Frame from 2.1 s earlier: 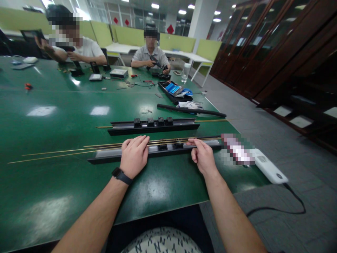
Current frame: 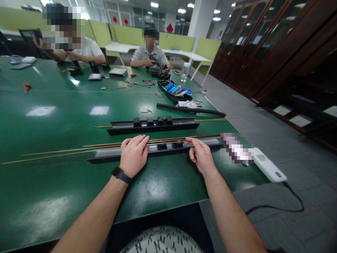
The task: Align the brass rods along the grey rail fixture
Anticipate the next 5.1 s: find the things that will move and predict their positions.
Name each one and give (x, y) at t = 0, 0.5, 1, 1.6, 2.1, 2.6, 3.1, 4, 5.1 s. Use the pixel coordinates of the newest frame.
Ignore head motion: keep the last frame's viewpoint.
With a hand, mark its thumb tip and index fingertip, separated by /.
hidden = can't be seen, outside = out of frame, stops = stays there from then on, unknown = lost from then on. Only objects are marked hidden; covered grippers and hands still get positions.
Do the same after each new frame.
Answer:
long thin brass rod: (100, 150) (99, 151) (102, 150) (105, 149) stops

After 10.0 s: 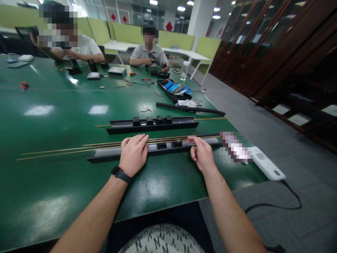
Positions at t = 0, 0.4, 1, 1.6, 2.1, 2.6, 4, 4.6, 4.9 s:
right hand: (194, 136)/(188, 138) (191, 137)/(185, 139) (193, 137)/(187, 138) (190, 139)/(184, 139) (179, 148)/(175, 145) (176, 149)/(173, 144) (188, 140)/(187, 142) (178, 142)/(182, 142) (179, 142)/(182, 143)

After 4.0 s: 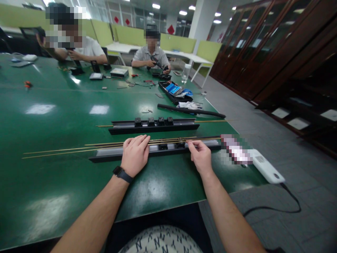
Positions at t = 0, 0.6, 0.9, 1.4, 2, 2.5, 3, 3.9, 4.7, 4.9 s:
right hand: (189, 142)/(188, 144) (179, 143)/(183, 143) (180, 143)/(183, 145) (191, 140)/(191, 144) (200, 131)/(197, 137) (202, 138)/(197, 141) (198, 139)/(192, 139) (198, 138)/(192, 139) (200, 138)/(193, 139) (196, 139)/(189, 140)

